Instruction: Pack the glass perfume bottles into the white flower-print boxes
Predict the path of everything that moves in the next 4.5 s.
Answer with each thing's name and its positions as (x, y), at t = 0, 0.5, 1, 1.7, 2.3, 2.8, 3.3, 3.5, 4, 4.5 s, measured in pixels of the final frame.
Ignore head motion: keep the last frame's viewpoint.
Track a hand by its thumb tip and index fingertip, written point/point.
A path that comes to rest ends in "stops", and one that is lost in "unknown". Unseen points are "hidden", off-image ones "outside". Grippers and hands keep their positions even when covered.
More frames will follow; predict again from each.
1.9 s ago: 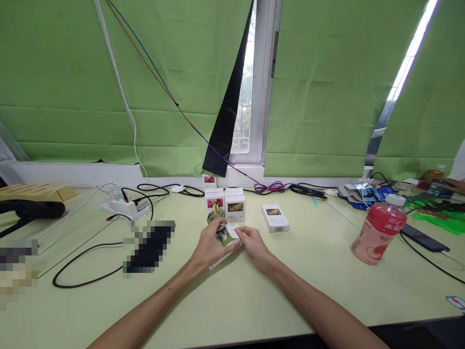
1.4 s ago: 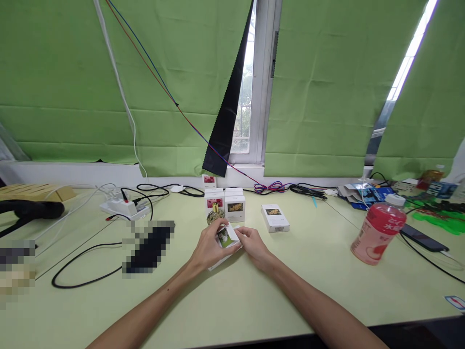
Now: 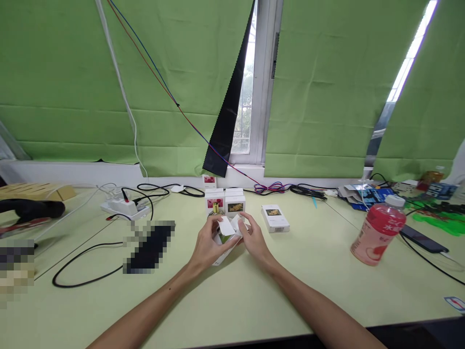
white box with green flower print: (226, 241) (226, 239) (228, 237) (232, 234) (237, 233) stops
left hand: (236, 237)/(224, 222) (232, 234)/(216, 224) (232, 233)/(214, 228) (231, 233)/(219, 228) (232, 232)/(221, 230) (232, 230)/(221, 218) (234, 232)/(225, 207) (234, 234)/(227, 207) (232, 233)/(230, 216) (232, 233)/(233, 219)
right hand: (239, 219)/(237, 213) (226, 246)/(231, 215) (222, 256)/(224, 228) (234, 243)/(235, 228) (243, 235)/(242, 218) (246, 230)/(247, 215) (249, 227)/(249, 210) (250, 227)/(249, 209) (254, 227)/(248, 213) (254, 227)/(247, 218)

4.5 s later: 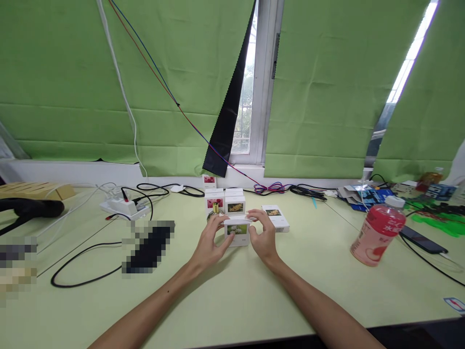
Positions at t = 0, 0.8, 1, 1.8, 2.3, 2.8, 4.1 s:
right hand: (254, 227)/(247, 218) (253, 228)/(246, 219) (253, 228)/(245, 219) (255, 225)/(257, 211) (254, 224)/(255, 213) (253, 225)/(255, 211) (247, 225)/(246, 217)

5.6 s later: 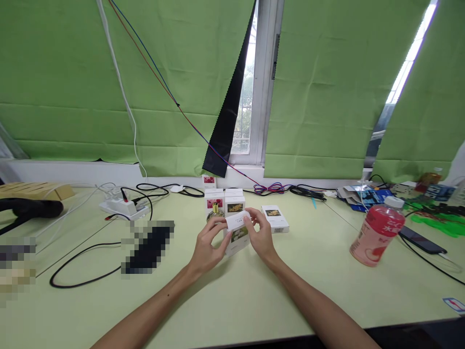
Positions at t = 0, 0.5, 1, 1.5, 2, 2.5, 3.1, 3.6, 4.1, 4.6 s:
left hand: (230, 232)/(233, 227) (231, 230)/(229, 216) (233, 231)/(231, 221) (236, 241)/(233, 228) (236, 244)/(238, 232) (222, 221)/(227, 220) (227, 220)/(228, 222) stops
right hand: (246, 216)/(245, 210) (247, 216)/(244, 212) (237, 225)/(242, 211) (227, 241)/(237, 209) (231, 240)/(236, 208) (235, 234)/(233, 212) (241, 226)/(236, 217) (241, 226)/(235, 218) (243, 222)/(238, 219) (244, 219)/(238, 219)

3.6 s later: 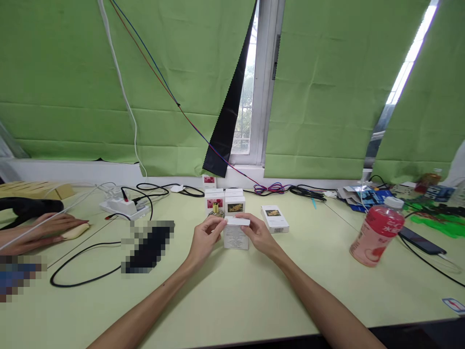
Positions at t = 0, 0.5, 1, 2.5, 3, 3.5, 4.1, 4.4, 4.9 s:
left hand: (228, 221)/(228, 225) (227, 220)/(227, 224) (227, 219)/(227, 223) (225, 222)/(227, 223) (224, 226)/(227, 222) (226, 228)/(232, 215) (226, 227)/(233, 219) stops
right hand: (241, 225)/(235, 217) (242, 221)/(238, 218) (243, 219)/(238, 218) (244, 219)/(237, 220) (243, 219)/(237, 220) (243, 219)/(236, 219) (248, 213)/(240, 216) stops

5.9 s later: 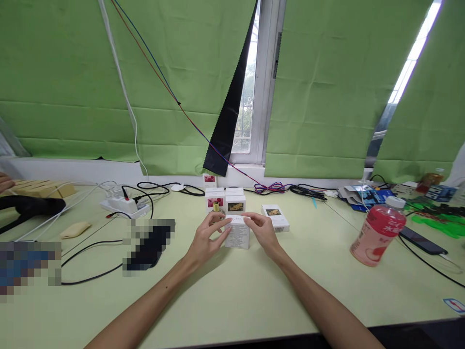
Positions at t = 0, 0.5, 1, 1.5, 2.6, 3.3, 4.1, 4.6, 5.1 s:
white box with green flower print: (237, 233) (237, 232) (239, 232) (240, 233) (232, 235) (231, 231) (237, 222) (234, 220) (227, 216)
glass perfume bottle with gold top: (216, 212) (216, 212) (216, 212) (216, 212) (216, 212) (216, 212) (215, 216) (212, 227) (225, 231)
left hand: (228, 228)/(234, 220) (229, 229)/(235, 219) (232, 233)/(234, 220) (232, 231)/(238, 221) (230, 229)/(235, 220) (218, 218)/(222, 214) (214, 220)/(212, 210) (212, 235)/(213, 227) (225, 233)/(224, 229)
right hand: (244, 218)/(240, 216) (244, 217)/(241, 215) (243, 220)/(241, 215) (238, 227)/(237, 215) (232, 236)/(235, 215) (235, 233)/(234, 214) (242, 225)/(241, 207) (241, 224)/(239, 206) (240, 225)/(237, 204)

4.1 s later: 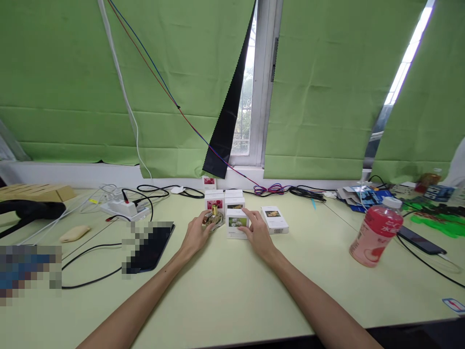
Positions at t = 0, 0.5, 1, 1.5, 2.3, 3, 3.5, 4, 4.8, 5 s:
white box with green flower print: (237, 224) (233, 222) (226, 218) (224, 218) (218, 218) (212, 215) stops
glass perfume bottle with gold top: (214, 218) (212, 229) (225, 233) (226, 235) (226, 235) (226, 235) (226, 235) (226, 235) (229, 232) (232, 229)
white box with yellow flower print: (275, 220) (275, 220) (275, 220) (275, 220) (275, 220) (275, 220) (275, 220) (274, 219) (268, 215) (264, 209)
left hand: (214, 223)/(212, 213) (212, 237)/(213, 229) (225, 235)/(224, 231) (220, 222)/(218, 212) (219, 223)/(214, 216) (212, 219)/(206, 215) (208, 220)/(205, 209) (207, 213)/(204, 212) (225, 240)/(228, 223) (227, 236)/(226, 224)
right hand: (242, 227)/(240, 209) (241, 226)/(239, 208) (239, 227)/(236, 206) (237, 227)/(234, 207) (230, 232)/(229, 210) (241, 220)/(238, 214) (241, 219)/(237, 218) (260, 213)/(261, 207) (264, 216)/(269, 205) (260, 211)/(265, 200)

